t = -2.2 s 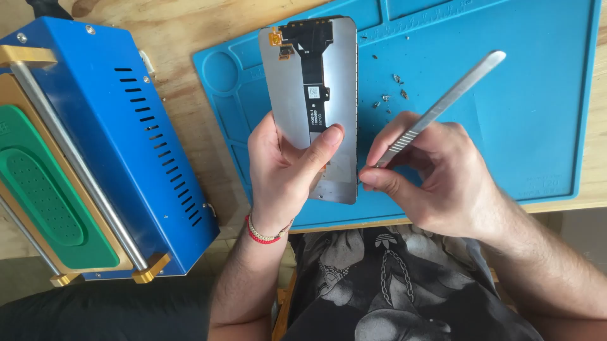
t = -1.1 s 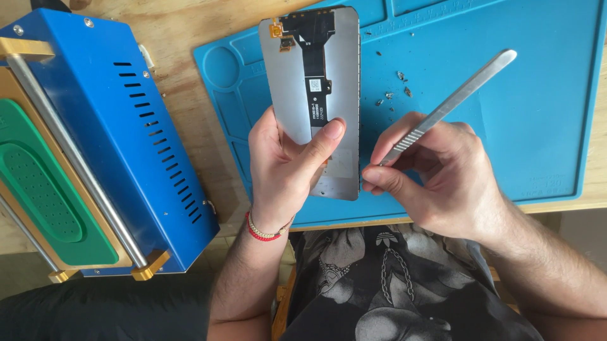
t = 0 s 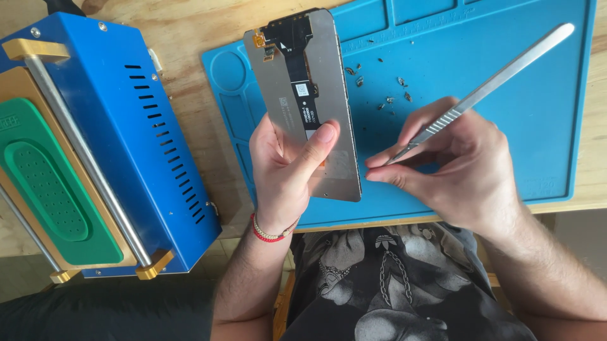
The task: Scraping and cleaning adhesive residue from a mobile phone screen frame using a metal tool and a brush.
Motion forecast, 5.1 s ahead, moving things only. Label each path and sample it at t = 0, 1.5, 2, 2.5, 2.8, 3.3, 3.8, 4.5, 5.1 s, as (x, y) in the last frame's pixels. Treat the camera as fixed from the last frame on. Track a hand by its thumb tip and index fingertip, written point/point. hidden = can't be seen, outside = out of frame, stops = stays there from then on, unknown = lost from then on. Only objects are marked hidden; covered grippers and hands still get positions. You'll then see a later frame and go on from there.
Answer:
phone screen panel with flex cable: (306, 106) (332, 119) (336, 120) (328, 114) (325, 112) (325, 112) (315, 106) stops
metal scalpel: (461, 109) (494, 117) (504, 132) (482, 128) (474, 127) (476, 122) (471, 126) (467, 135) (476, 133)
left hand: (330, 126)/(319, 107) (356, 139)/(342, 125) (359, 141)/(346, 126) (354, 134)/(337, 129) (351, 133)/(330, 134) (353, 133)/(328, 138) (338, 125)/(326, 110) (338, 125)/(323, 107) (341, 125)/(327, 110)
right hand: (372, 182)/(403, 146) (412, 145)/(436, 134) (424, 136)/(439, 127) (397, 145)/(408, 140) (393, 154)/(411, 142) (392, 147)/(414, 134) (394, 157)/(408, 146) (382, 157)/(392, 152) (390, 150)/(407, 144)

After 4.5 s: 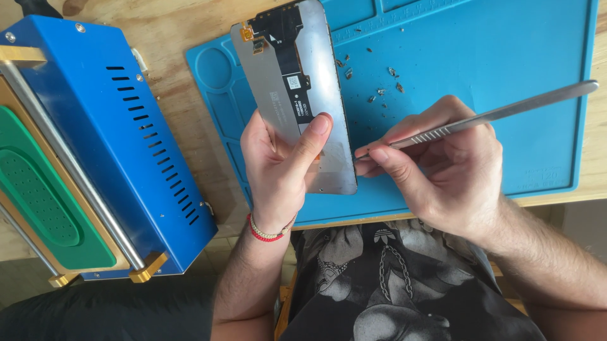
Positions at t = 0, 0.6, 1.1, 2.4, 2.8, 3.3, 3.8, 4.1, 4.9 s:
phone screen panel with flex cable: (299, 100) (301, 99) (301, 99) (284, 100) (280, 99) (275, 107) (297, 125) (304, 128) (290, 145)
metal scalpel: (458, 126) (465, 125) (460, 130) (442, 136) (446, 133) (494, 128) (467, 114) (484, 140) (542, 131)
left hand: (323, 121)/(309, 101) (326, 120)/(313, 105) (325, 119)/(311, 104) (308, 113)/(296, 90) (302, 112)/(290, 91) (295, 121)/(288, 96) (325, 146)/(314, 126) (333, 153)/(320, 139) (315, 163)/(303, 140)
right hand: (371, 152)/(381, 146) (378, 145)/(396, 137) (376, 151)/(396, 141) (369, 167)/(381, 153) (369, 167)/(380, 152) (411, 146)/(411, 140) (391, 142)/(382, 150) (395, 142)/(383, 138) (473, 98)/(497, 80)

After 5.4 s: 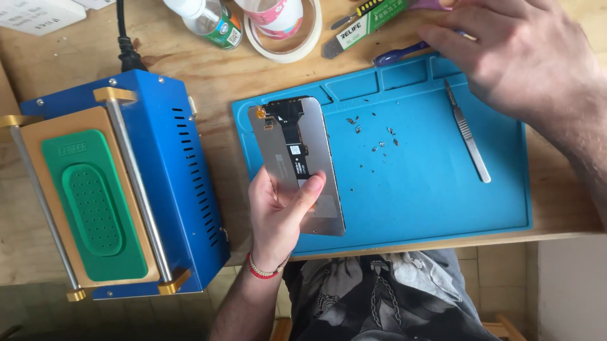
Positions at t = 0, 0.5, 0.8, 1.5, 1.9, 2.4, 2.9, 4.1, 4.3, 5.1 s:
phone screen panel with flex cable: (300, 166) (278, 146) (286, 154) (289, 174) (298, 189) (308, 189) (309, 193) (332, 205) (333, 210) (333, 228)
purple and white toothbrush: (448, 36) (389, 170) (403, 142) (403, 115) (390, 159) (419, 106) (447, 70) (406, 160) (408, 169) (442, 85)
left hand: (320, 179)/(309, 166) (295, 154)/(290, 137) (303, 164)/(298, 145) (308, 187)/(305, 176) (323, 206)/(311, 209) (331, 202)/(320, 197) (334, 204)/(322, 202) (330, 183)/(330, 188) (336, 191)/(332, 181) (338, 203)/(308, 223)
right hand: (460, 23)/(423, 23) (377, 188)/(371, 180) (398, 131)/(401, 160) (387, 128)/(384, 125) (392, 144)/(395, 176) (405, 112)/(398, 112) (446, 86)/(433, 94) (384, 196)/(404, 189) (395, 204)/(404, 186) (410, 108)/(418, 102)

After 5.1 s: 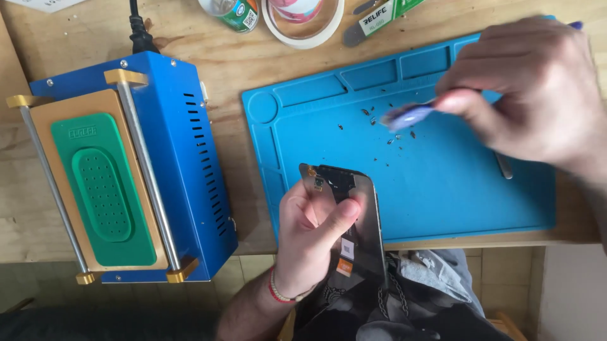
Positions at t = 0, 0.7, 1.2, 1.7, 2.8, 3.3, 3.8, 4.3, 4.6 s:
phone screen panel with flex cable: (348, 227) (348, 227) (341, 220) (350, 219) (423, 225) (369, 233) (367, 249) (351, 249) (357, 246)
purple and white toothbrush: (474, 83) (466, 138) (501, 113) (472, 151) (533, 107) (522, 117) (452, 174) (434, 181) (456, 146)
left hand: (355, 202)/(322, 221) (366, 205)/(323, 218) (358, 191)/(339, 218) (366, 189)/(346, 218) (242, 254)/(361, 212) (392, 212)/(391, 210) (381, 211)/(369, 230) (366, 211)/(343, 236) (378, 211)/(348, 241)
right hand: (439, 107)/(445, 100) (423, 190)/(438, 152) (463, 144)/(463, 106) (427, 196)/(438, 170) (446, 160)/(443, 162) (517, 120)/(487, 126) (429, 217)/(425, 196) (430, 186)/(419, 176) (440, 173)/(430, 161)

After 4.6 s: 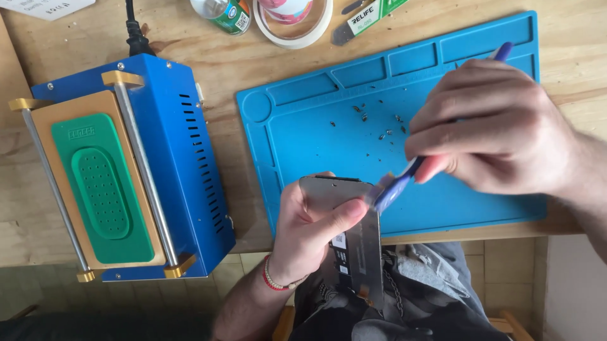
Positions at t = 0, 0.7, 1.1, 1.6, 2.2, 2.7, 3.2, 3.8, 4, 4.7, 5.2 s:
phone screen panel with flex cable: (345, 239) (337, 248) (337, 236) (326, 220) (326, 207) (350, 167) (318, 157) (316, 164) (328, 178) (317, 195) (319, 179)
metal scalpel: (477, 110) (477, 110) (477, 110) (477, 110) (477, 110) (477, 110) (477, 110) (477, 110) (477, 110) (477, 110) (467, 122)
purple and white toothbrush: (436, 140) (435, 145) (449, 98) (433, 120) (431, 181) (458, 150) (429, 211) (427, 140) (422, 152) (470, 46) (470, 46)
left hand: (364, 203)/(337, 235) (352, 208)/(339, 225) (349, 196)/(341, 210) (343, 183)/(300, 212) (329, 174)/(332, 172) (386, 191)/(373, 169) (340, 169)/(329, 140) (343, 178)/(336, 157) (351, 194)/(339, 174) (340, 213)/(335, 190) (347, 192)/(341, 174)
right hand: (421, 166)/(414, 155) (422, 169)/(410, 160) (421, 130)/(414, 116) (400, 144)/(405, 144) (389, 203)/(390, 186) (412, 223)/(386, 155) (432, 267)/(433, 238) (398, 174)/(410, 169) (401, 186)/(400, 176) (498, 60)/(519, 70) (470, 125)/(483, 123)

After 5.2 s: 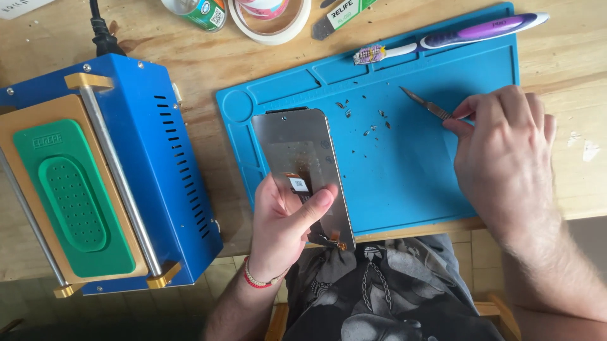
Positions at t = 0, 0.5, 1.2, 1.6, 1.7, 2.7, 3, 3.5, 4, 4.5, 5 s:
phone screen panel with flex cable: (304, 180) (306, 180) (301, 197) (312, 198) (312, 196) (324, 196) (325, 194) (333, 193) stops
metal scalpel: (450, 117) (449, 124) (467, 157) (506, 164) (528, 173) (375, 86) (413, 93) (433, 120) (439, 127) stops
left hand: (333, 192)/(327, 173) (335, 192)/(328, 163) (320, 195)/(296, 149) (326, 180)/(315, 165) (330, 180)/(304, 151) (332, 169)/(331, 164) (329, 168)/(329, 168) (339, 169)/(334, 167) (342, 166)/(331, 177) (342, 168)/(331, 176) (343, 162)/(339, 176)
right hand: (453, 118)/(465, 116) (453, 118)/(465, 113) (450, 153)/(469, 145) (504, 171)/(522, 170) (534, 178)/(554, 169) (394, 100)/(378, 113) (380, 138)/(377, 133) (385, 157)/(387, 142) (379, 157)/(383, 151) (381, 152)/(386, 145) (377, 154)/(379, 147)

